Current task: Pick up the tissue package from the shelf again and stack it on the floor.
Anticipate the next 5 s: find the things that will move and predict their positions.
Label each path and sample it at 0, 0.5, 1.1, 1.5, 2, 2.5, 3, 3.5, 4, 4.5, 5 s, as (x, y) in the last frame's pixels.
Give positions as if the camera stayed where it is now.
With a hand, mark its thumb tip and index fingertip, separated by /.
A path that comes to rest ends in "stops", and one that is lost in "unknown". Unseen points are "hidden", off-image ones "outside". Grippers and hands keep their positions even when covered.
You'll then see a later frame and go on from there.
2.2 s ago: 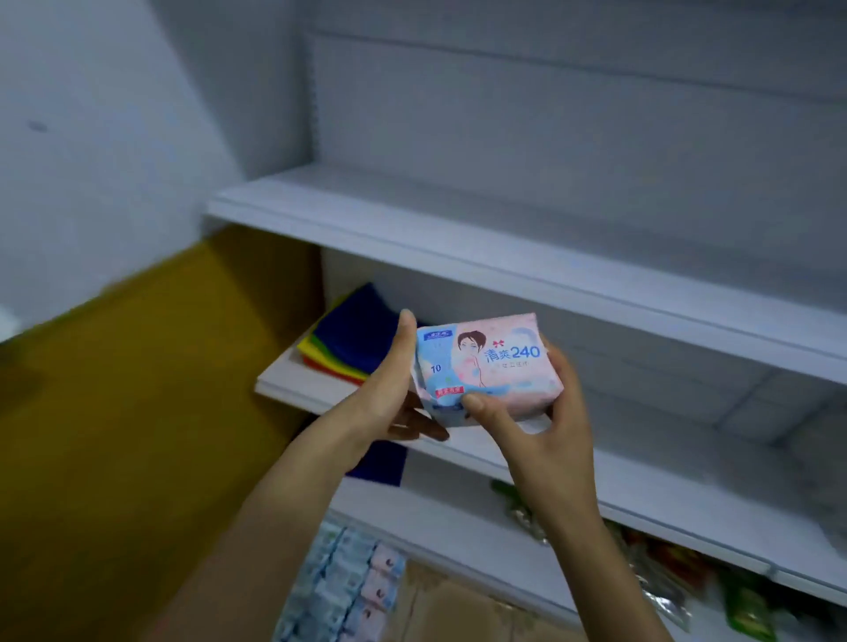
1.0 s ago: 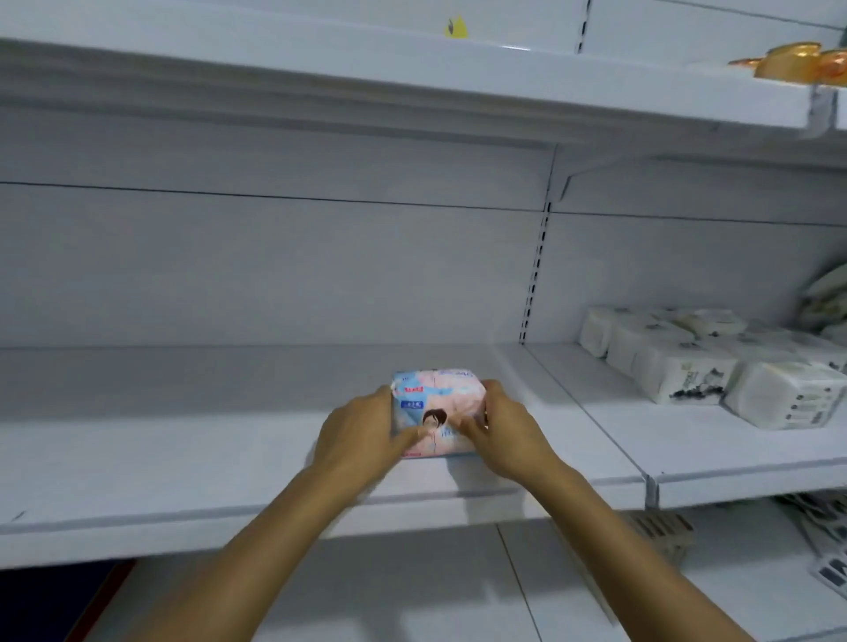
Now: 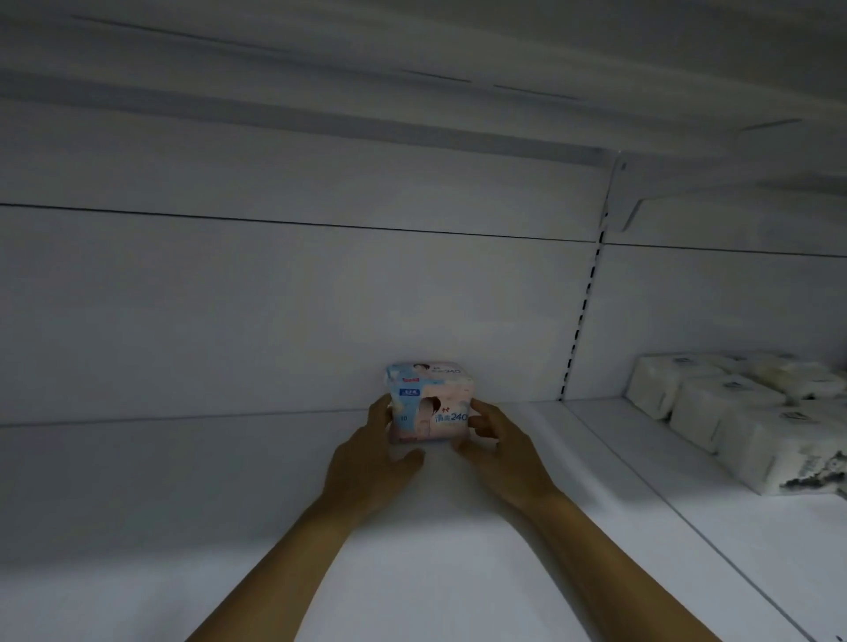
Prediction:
left hand: (419, 444)/(395, 388) (410, 447)/(370, 390) unknown
right hand: (453, 437)/(462, 401) (452, 442)/(479, 397) outside unknown

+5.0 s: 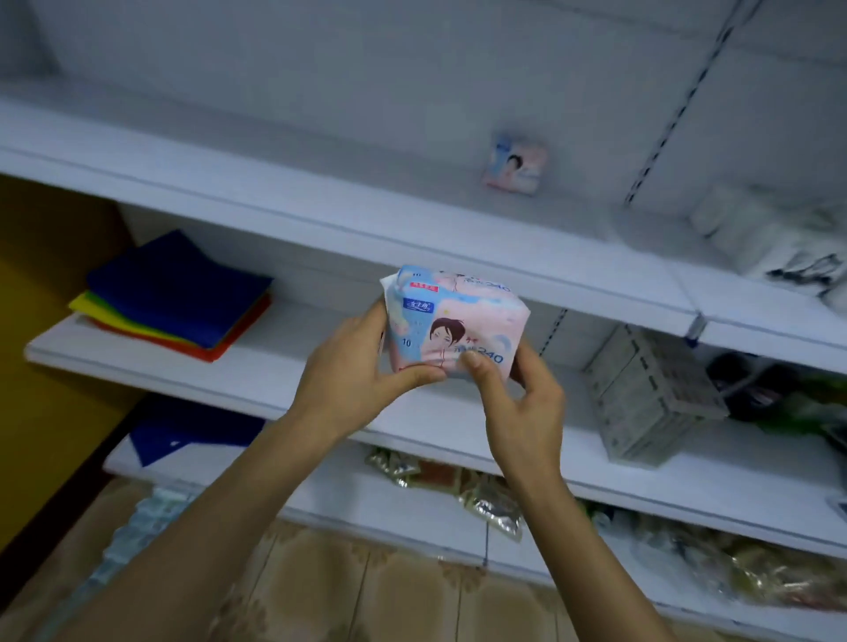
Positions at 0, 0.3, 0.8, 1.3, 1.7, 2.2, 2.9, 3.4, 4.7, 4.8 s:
pink and blue tissue pack: (454, 322) (510, 249) (511, 213) (510, 196) (514, 195) (513, 178) stops
pink and blue tissue pack: (188, 618) (188, 618) (188, 618) (188, 618) (188, 618) (188, 618) (188, 618) (188, 618) (152, 626) (131, 614)
left hand: (448, 369)/(418, 308) (511, 283)/(484, 230) (502, 210)/(483, 190) (497, 187)/(478, 177) (495, 188)/(488, 172) (463, 192)/(452, 160) (151, 525)/(81, 500) outside (166, 633)/(151, 636) (137, 629)/(123, 619)
right hand: (466, 355)/(472, 337) (527, 269)/(561, 220) (521, 213)/(543, 180) (518, 197)/(533, 184) (520, 196)/(535, 192) (545, 207)/(574, 178) (288, 471)/(263, 409) (173, 562)/(178, 518) (158, 611)/(171, 601) (113, 600)/(136, 585)

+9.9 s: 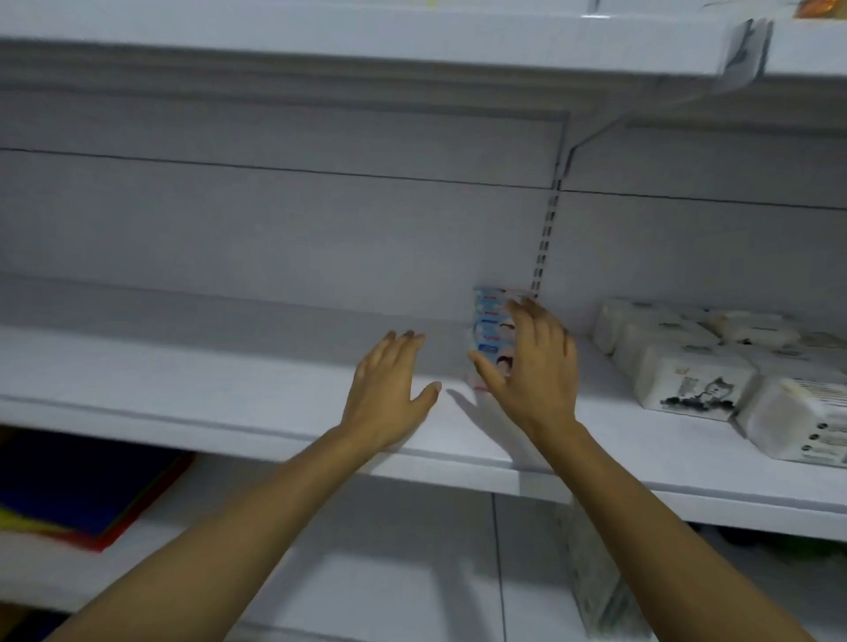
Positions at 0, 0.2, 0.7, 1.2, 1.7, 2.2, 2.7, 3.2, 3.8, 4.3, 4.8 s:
pink and blue tissue pack: hidden hidden outside outside outside outside outside outside (214, 480) (392, 376) (421, 322)
left hand: (430, 379)/(414, 331) (318, 425)/(305, 366) outside outside outside outside outside outside (225, 524)/(191, 444) (404, 429)/(373, 365) (434, 344)/(408, 326)
right hand: (464, 356)/(504, 312) (348, 407)/(377, 353) outside/(30, 602) outside outside outside outside outside (257, 501)/(305, 476) (396, 423)/(427, 372) (434, 322)/(434, 291)

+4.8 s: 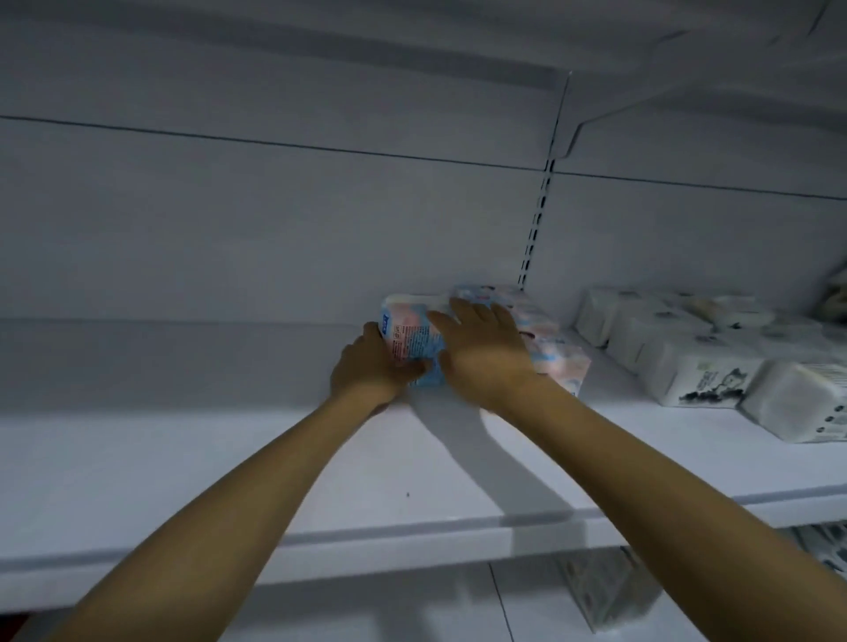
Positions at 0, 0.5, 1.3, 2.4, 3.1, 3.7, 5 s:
pink and blue tissue pack: (417, 339) (439, 308) (439, 301) stops
left hand: (431, 362)/(391, 341) (446, 333)/(410, 321) (379, 459)/(338, 398) outside outside outside outside/(95, 559)
right hand: (441, 340)/(433, 299) (465, 308)/(472, 293) (421, 409)/(424, 353) outside outside outside outside/(302, 530)

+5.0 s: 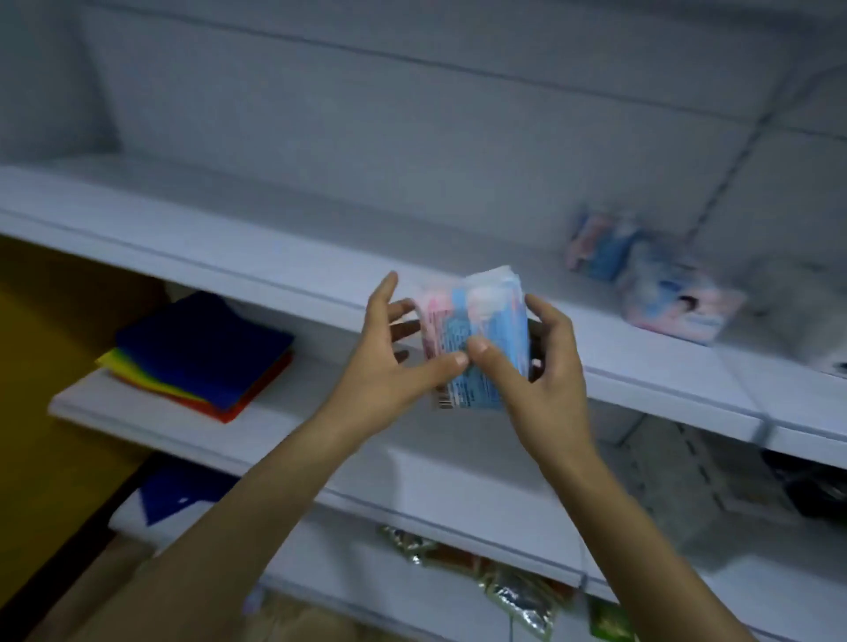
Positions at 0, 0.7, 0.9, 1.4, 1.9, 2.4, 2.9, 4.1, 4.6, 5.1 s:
pink and blue tissue pack: (474, 339) (563, 285) (562, 268) (598, 259) (596, 262) (596, 262) hidden hidden hidden hidden
pink and blue tissue pack: (241, 594) (241, 594) (241, 594) (241, 594) (241, 594) (241, 594) (241, 594) (241, 594) (230, 601) (192, 551)
left hand: (484, 365)/(426, 280) (589, 304)/(551, 271) (563, 286)/(548, 224) (599, 275)/(568, 225) (591, 264)/(552, 205) (408, 367)/(388, 297) (84, 479)/(33, 401) (210, 592)/(196, 567) (218, 605)/(210, 554) (182, 543)/(185, 536)
right hand: (476, 343)/(531, 291) (575, 311)/(571, 275) (576, 294)/(564, 257) (642, 254)/(649, 261) (646, 246)/(657, 239) (446, 366)/(446, 325) (171, 442)/(169, 391) (242, 599)/(251, 609) (223, 582)/(232, 587) (196, 534)/(201, 529)

